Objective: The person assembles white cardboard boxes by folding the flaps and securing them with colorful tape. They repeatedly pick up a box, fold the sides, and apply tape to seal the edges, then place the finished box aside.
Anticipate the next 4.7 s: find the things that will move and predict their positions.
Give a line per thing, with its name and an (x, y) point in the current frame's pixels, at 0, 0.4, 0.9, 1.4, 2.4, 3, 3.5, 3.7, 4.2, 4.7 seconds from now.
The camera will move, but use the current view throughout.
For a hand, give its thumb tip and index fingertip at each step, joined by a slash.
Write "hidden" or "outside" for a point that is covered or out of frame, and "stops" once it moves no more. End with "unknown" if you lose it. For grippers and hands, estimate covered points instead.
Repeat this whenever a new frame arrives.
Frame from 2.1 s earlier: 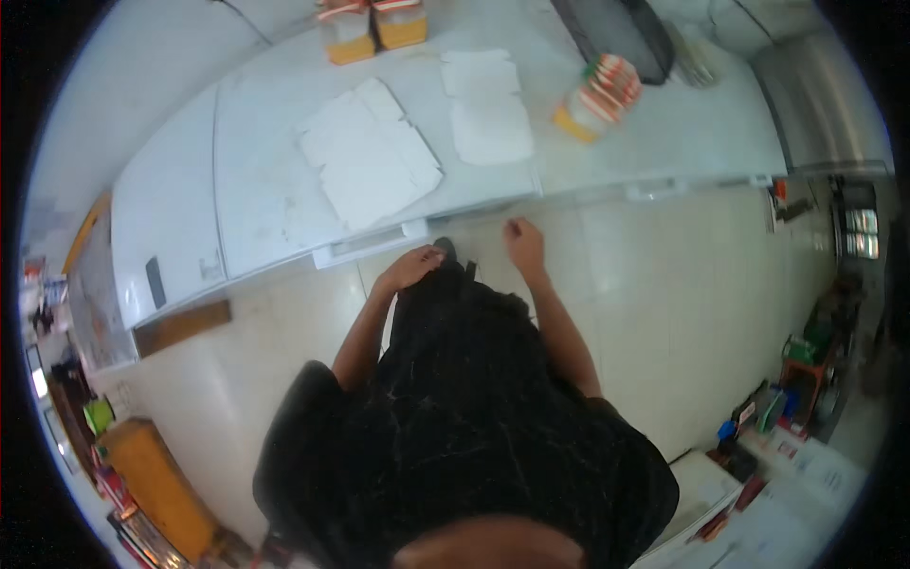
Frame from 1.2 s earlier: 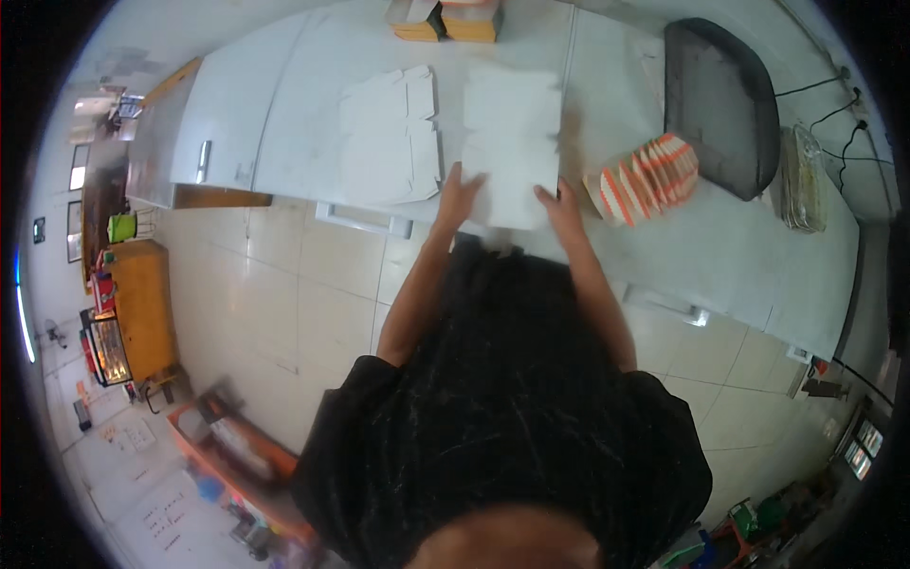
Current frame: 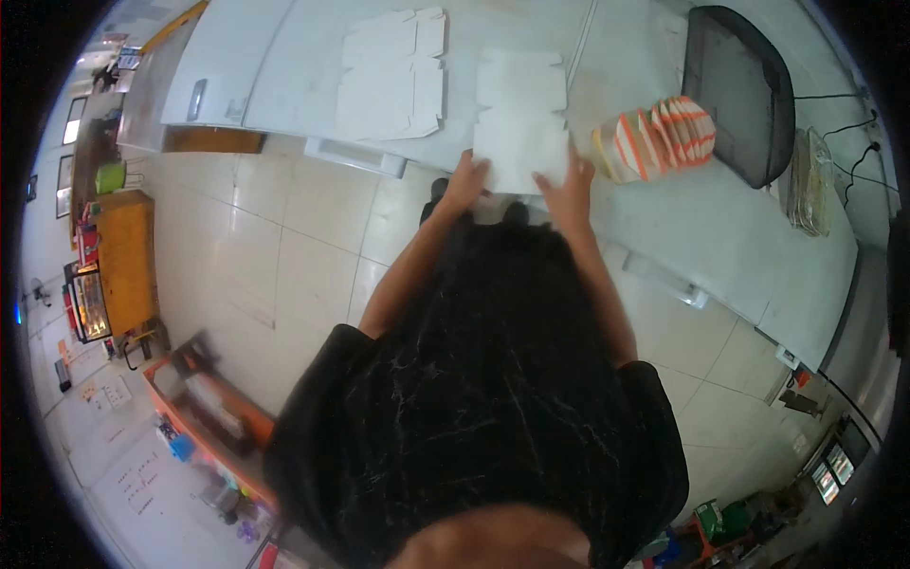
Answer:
white cardboard box blank with colorful printed side: (520, 121) (520, 112) (510, 107) (519, 151) (512, 165) (518, 171) (521, 136) (515, 163) (516, 172) (541, 113)
left hand: (488, 159)/(479, 155) (484, 149)/(465, 133) (502, 162)/(495, 160) (474, 204)/(477, 186) (465, 193)/(474, 190) (485, 191)/(492, 180) (488, 161)/(486, 158) (477, 185)/(479, 175) (488, 193)/(489, 178) (507, 146)/(487, 143)
right hand: (546, 176)/(571, 146) (535, 183)/(526, 173) (523, 166)/(543, 134) (551, 201)/(534, 177) (561, 201)/(548, 180) (553, 198)/(545, 185) (538, 164)/(553, 162) (551, 196)/(558, 172) (550, 202)/(548, 184) (555, 162)/(559, 162)

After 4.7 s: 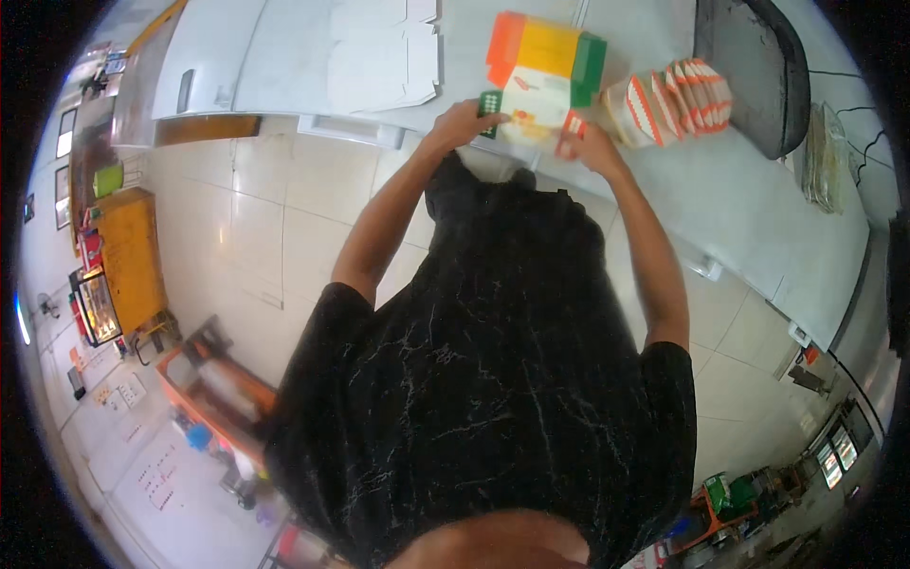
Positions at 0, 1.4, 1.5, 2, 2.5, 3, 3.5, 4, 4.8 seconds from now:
white cardboard box blank with colorful printed side: (540, 83) (501, 112) (499, 111) (496, 124) (483, 133) stops
left hand: (506, 119)/(485, 116) (429, 125)/(440, 129) (426, 124)/(440, 128) (424, 134)/(425, 126) (408, 139)/(404, 134) (404, 139)/(400, 134) (404, 131)/(397, 126) (407, 139)/(401, 134) (407, 140)/(404, 136)
right hand: (557, 133)/(562, 133) (531, 157)/(541, 126) (530, 153)/(543, 124) (550, 137)/(563, 114) (567, 128)/(573, 116) (566, 119)/(566, 108) (568, 142)/(559, 123) (561, 118)/(567, 112) (564, 124)/(562, 109)

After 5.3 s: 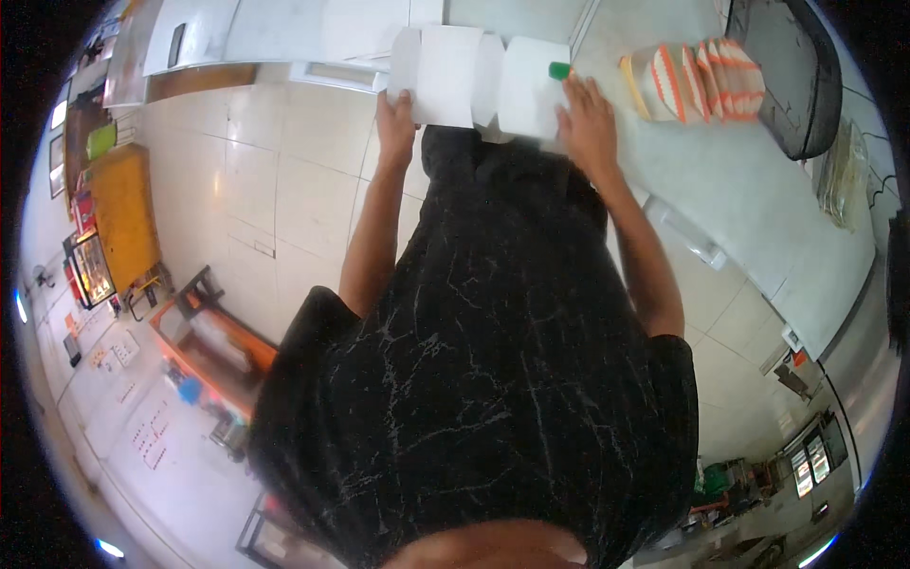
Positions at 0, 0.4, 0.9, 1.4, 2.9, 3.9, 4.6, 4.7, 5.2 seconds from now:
white cardboard box blank with colorful printed side: (488, 83) (492, 78) (491, 72) (490, 68) (492, 67) (486, 70) (490, 62) (488, 56) (485, 55)
left hand: (408, 91)/(402, 86) (415, 78)/(408, 75) (408, 68)/(403, 66) (409, 67)/(403, 63) (408, 57)/(398, 49) stops
right hand: (562, 107)/(569, 81) (583, 142)/(573, 122) (580, 136)/(572, 122) (577, 99)/(596, 87) (550, 85)/(560, 64) (543, 70)/(540, 52) (502, 117)/(521, 64) (505, 118)/(513, 79) (539, 83)/(533, 78)

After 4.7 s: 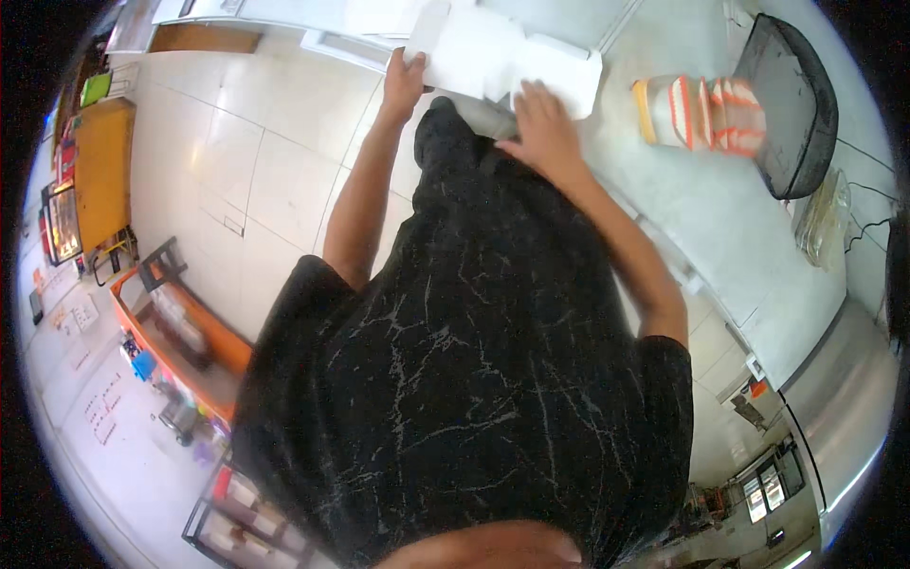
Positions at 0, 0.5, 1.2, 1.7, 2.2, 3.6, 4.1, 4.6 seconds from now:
white cardboard box blank with colorful printed side: (506, 63) (503, 61) (507, 57) (514, 71) (525, 81) (539, 76) (545, 91) (544, 94)
left hand: (425, 51)/(419, 49) (426, 52)/(416, 45) (431, 54)/(425, 47) (438, 53)/(428, 44) (460, 71)/(450, 68) (476, 60)/(467, 59) (485, 75)/(465, 72) (494, 38)/(485, 44)
right hand: (512, 125)/(526, 89) (551, 97)/(544, 91) (539, 82)/(570, 59) (538, 49)/(547, 39) (520, 111)/(540, 76) (532, 40)/(544, 25) (531, 53)/(536, 46) (527, 57)/(528, 42)

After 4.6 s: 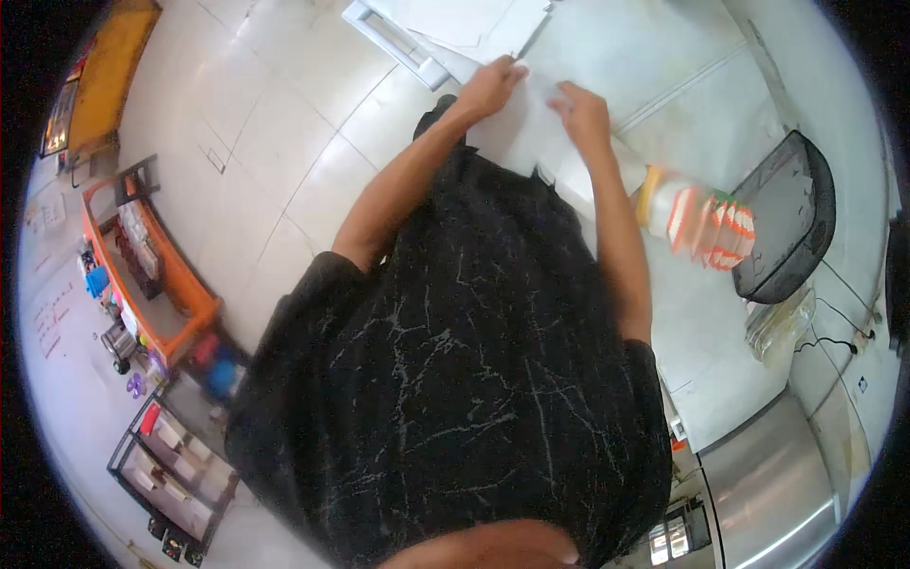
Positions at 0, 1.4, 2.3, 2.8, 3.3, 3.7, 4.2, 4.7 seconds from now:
white cardboard box blank with colorful printed side: (552, 139) (569, 120) (573, 119) (566, 122) (575, 121) (575, 118) (575, 110) (576, 119)
left hand: (524, 71)/(514, 71) (506, 71)/(492, 65) (510, 71)/(493, 61) (519, 73)/(502, 64) (507, 71)/(502, 68) (501, 62)/(506, 68) (506, 52)/(507, 59) (505, 63)/(502, 67)
right hand: (549, 100)/(556, 85) (518, 153)/(523, 121) (535, 115)/(566, 95) (522, 60)/(532, 56) (522, 71)/(514, 58) (529, 91)/(517, 73) (507, 129)/(504, 99) (498, 116)/(507, 115)

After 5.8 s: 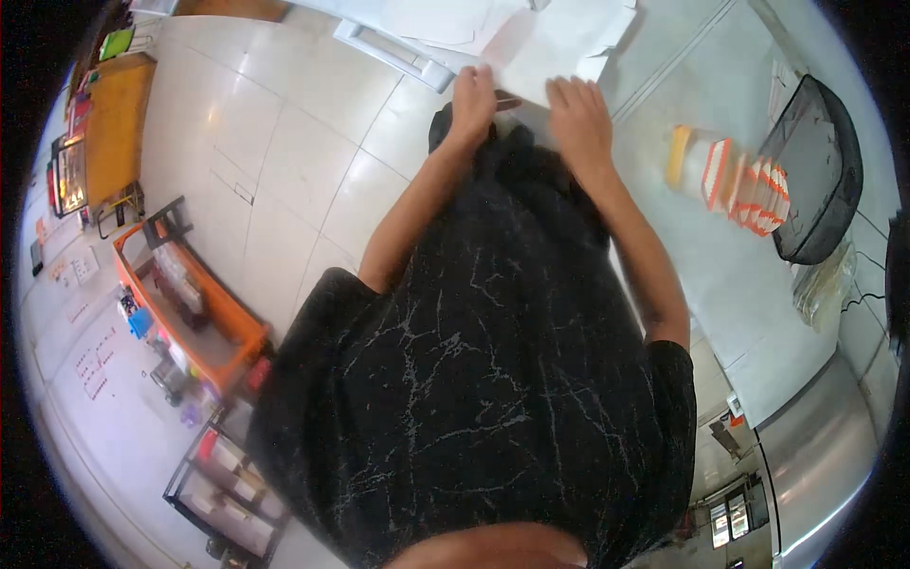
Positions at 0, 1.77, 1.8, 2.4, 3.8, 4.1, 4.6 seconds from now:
white cardboard box blank with colorful printed side: (557, 46) (596, 65) (596, 68) (599, 63) (597, 51) (601, 45) (602, 35)
left hand: (485, 63)/(497, 73) (522, 93)/(546, 69) (520, 98)/(544, 77) (542, 100)/(549, 83) (547, 114)/(556, 58) (554, 106)/(566, 54) (549, 95)/(560, 81)
right hand: (553, 103)/(555, 84) (627, 131)/(611, 97) (623, 133)/(610, 99) (577, 120)/(575, 105) (592, 94)/(591, 93) (603, 86)/(606, 84) (643, 63)/(640, 59)

